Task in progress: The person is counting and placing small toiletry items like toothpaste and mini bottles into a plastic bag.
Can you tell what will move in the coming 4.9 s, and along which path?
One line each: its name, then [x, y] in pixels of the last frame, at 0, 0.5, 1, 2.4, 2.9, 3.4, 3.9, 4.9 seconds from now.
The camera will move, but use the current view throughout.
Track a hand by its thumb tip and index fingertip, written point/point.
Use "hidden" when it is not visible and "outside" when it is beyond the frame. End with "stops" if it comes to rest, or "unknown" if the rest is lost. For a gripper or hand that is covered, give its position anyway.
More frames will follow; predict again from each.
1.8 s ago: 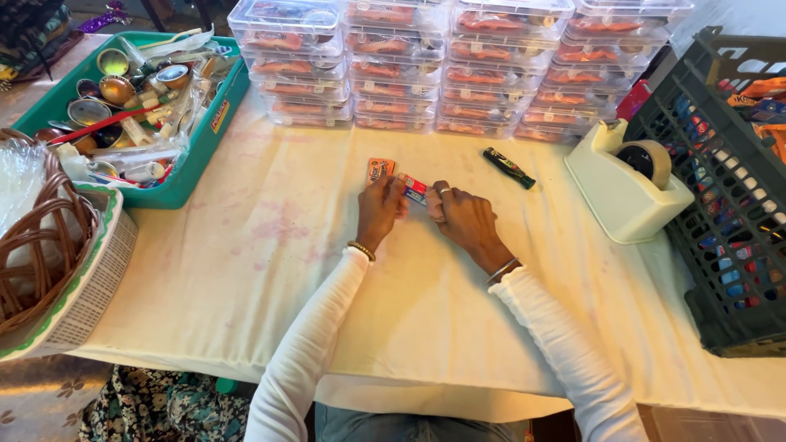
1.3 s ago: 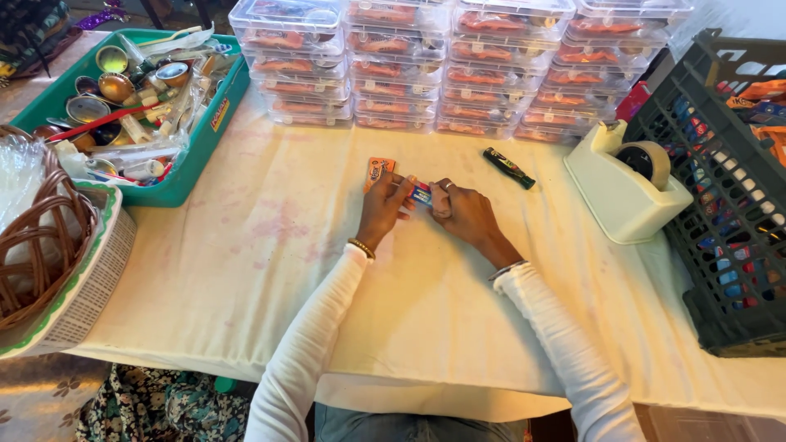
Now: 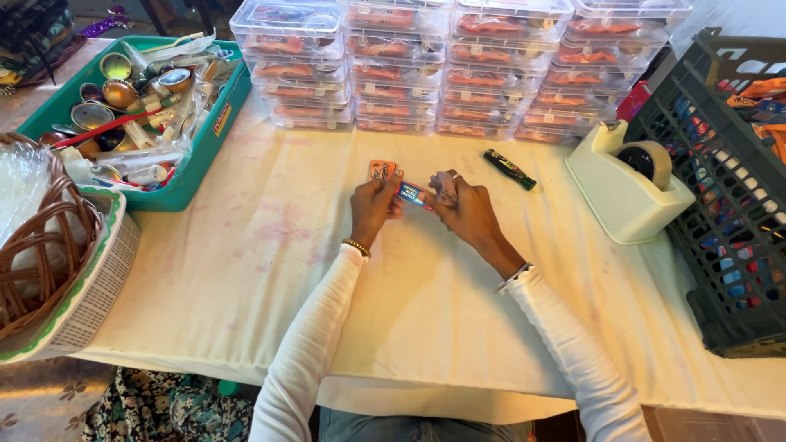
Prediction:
red and blue toothpaste box: [414, 194] [429, 186] [455, 198] [469, 178] [470, 190] [469, 183] [470, 181] [476, 195]
small brown cloth: [445, 189] [464, 192] [478, 198] [483, 185] [470, 182] [476, 182] [480, 182] [486, 185]
left hand: [398, 174]/[399, 193] [400, 173]/[405, 182] [438, 205]/[442, 192] [453, 214]/[454, 189] [461, 224]/[465, 204] [453, 209]/[451, 192] [453, 222]/[452, 199] [456, 223]/[458, 197]
right hand: [421, 200]/[437, 193] [496, 159]/[474, 147] [488, 163]/[471, 171] [512, 159]/[470, 164] [487, 157]/[466, 169] [481, 165]/[467, 170] [473, 170]/[462, 176] [506, 158]/[485, 171]

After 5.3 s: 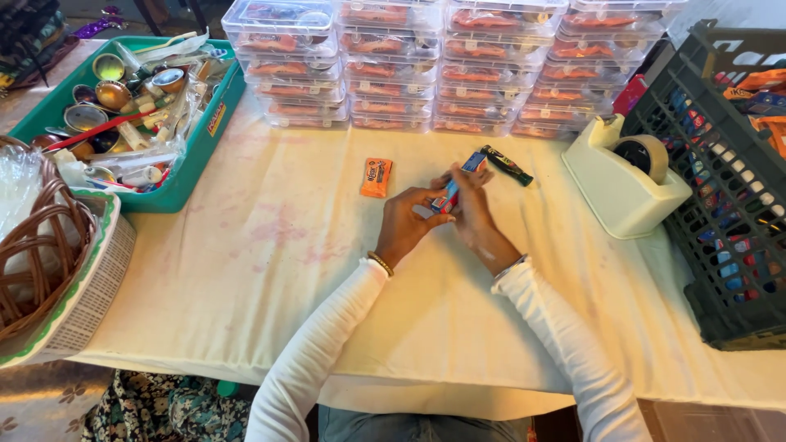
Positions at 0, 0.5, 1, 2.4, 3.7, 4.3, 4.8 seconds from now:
red and blue toothpaste box: [458, 182] [454, 171] [431, 212] [417, 191] [401, 173] [372, 158] [370, 161]
small dark green bottle: [507, 166] [507, 166] [507, 166] [507, 166] [507, 166] [481, 165] [426, 191]
small brown cloth: [469, 179] [450, 185] [434, 195] [444, 201] [465, 181] [494, 173] [454, 186]
left hand: [450, 220]/[444, 192] [434, 202]/[432, 218] [418, 187]/[423, 165] [400, 176]/[404, 176] [371, 184]/[353, 145] [381, 197]/[371, 183] [414, 198]/[405, 174]
right hand: [459, 166]/[448, 176] [458, 170]/[438, 176] [416, 211]/[436, 205] [428, 216]/[442, 198] [471, 161]/[463, 158] [493, 178]/[495, 160] [449, 177]/[437, 176]

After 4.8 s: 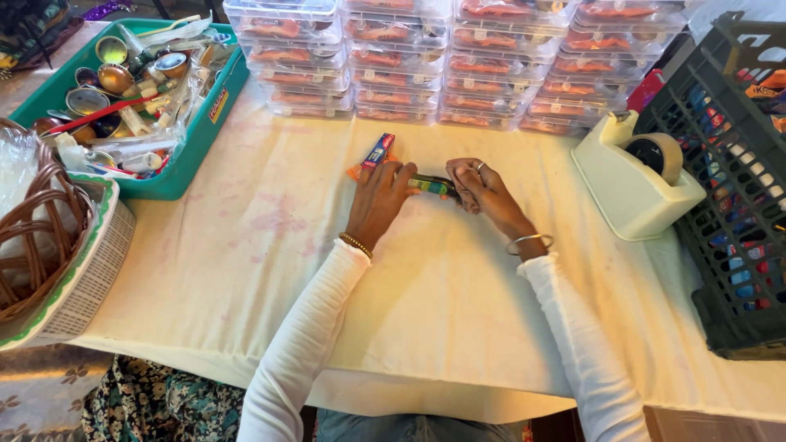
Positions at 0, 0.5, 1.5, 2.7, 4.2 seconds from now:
small dark green bottle: [434, 187] [439, 197] [469, 200] [456, 178] [446, 178]
small brown cloth: [463, 182] [463, 187] [462, 188] [464, 183] [445, 180]
left hand: [421, 192]/[413, 168] [430, 202]/[426, 186] [458, 234]/[466, 206] [446, 211]/[437, 184] [442, 215]/[435, 184]
right hand: [458, 172]/[446, 171] [463, 177]/[457, 176] [494, 170]/[474, 169] [450, 185]/[441, 192] [454, 180]/[440, 183]

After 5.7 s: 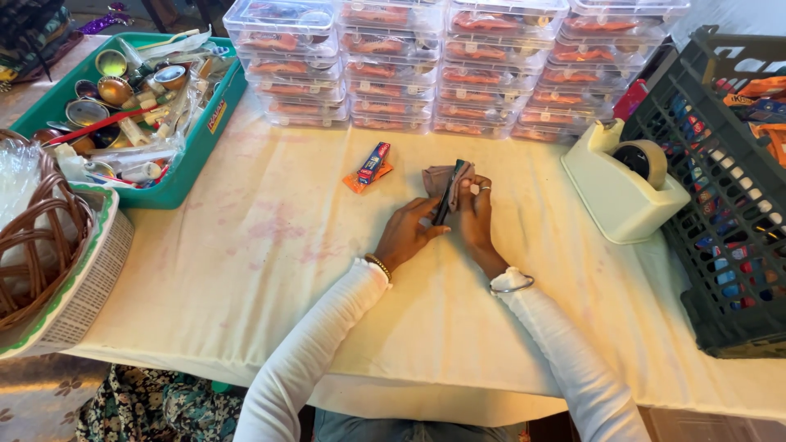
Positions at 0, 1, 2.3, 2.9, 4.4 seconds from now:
small dark green bottle: [450, 193] [473, 195] [447, 182] [457, 187] [450, 191]
small brown cloth: [445, 184] [480, 177] [438, 187] [452, 183] [451, 191]
left hand: [444, 228]/[439, 195] [446, 210]/[462, 211] [440, 215]/[436, 200] [440, 221]/[435, 196] [445, 212]/[452, 231]
right hand: [459, 183]/[463, 182] [493, 159]/[476, 169] [460, 182]/[451, 185] [458, 182]/[461, 183] [461, 175]/[446, 182]

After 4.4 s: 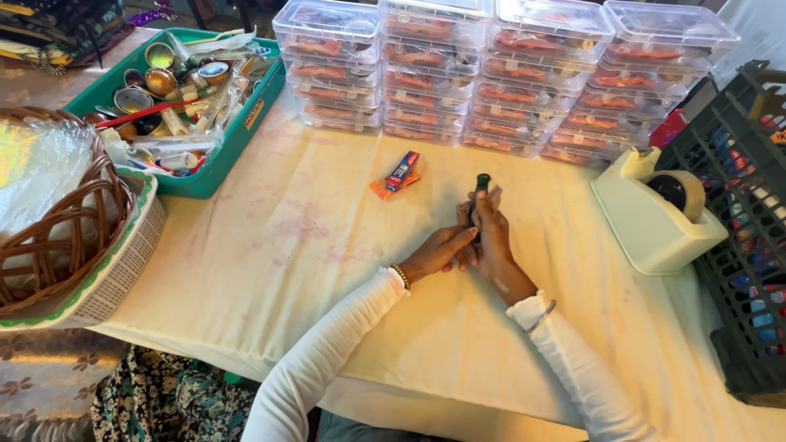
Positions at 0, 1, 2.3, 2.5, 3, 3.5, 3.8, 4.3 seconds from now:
small dark green bottle: [479, 206] [491, 202] [486, 189] [457, 194] [455, 206] [446, 205] stops
small brown cloth: [480, 206] [479, 202] [478, 206] [470, 210] [463, 219] [450, 219] [444, 219] [466, 207]
left hand: [473, 227]/[477, 247] [476, 235]/[464, 223] [467, 223]/[455, 253] [449, 200]/[438, 182] [454, 212]/[450, 201] [452, 202]/[441, 211] [434, 191]/[424, 203] [424, 186]/[420, 197]
right hand: [492, 191]/[475, 197] [525, 186]/[482, 178] [486, 193]/[471, 194] [464, 208]/[470, 201] [465, 217]/[467, 198] [454, 226]/[457, 199] [454, 226]/[456, 198] [448, 212]/[462, 215]

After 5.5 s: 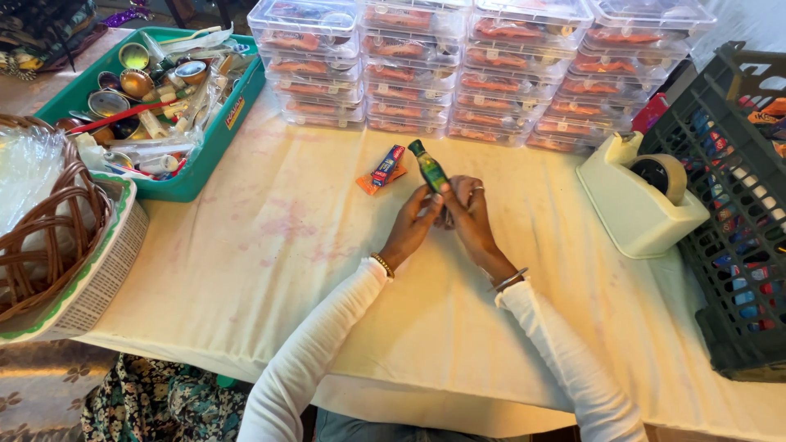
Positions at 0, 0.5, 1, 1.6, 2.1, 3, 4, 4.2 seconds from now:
small dark green bottle: [431, 169] [468, 196] [475, 200] [461, 216] [446, 210] [387, 181] [388, 187] [388, 187]
small brown cloth: [459, 193] [461, 197] [475, 196] [481, 183] [471, 221] [546, 181] [563, 199] [563, 199]
left hand: [436, 198]/[440, 187] [446, 219]/[445, 192] [458, 232]/[453, 208] [446, 208]/[460, 228] [428, 218]/[450, 202] [381, 192]/[374, 178] [77, 154]/[63, 147] [49, 130]/[50, 133]
right hand: [456, 182]/[461, 195] [483, 183]/[473, 180] [475, 176]/[471, 184] [539, 170]/[492, 159] [464, 189]/[463, 217] [521, 188]/[547, 169] [504, 205]/[508, 205] [502, 207]/[505, 206]

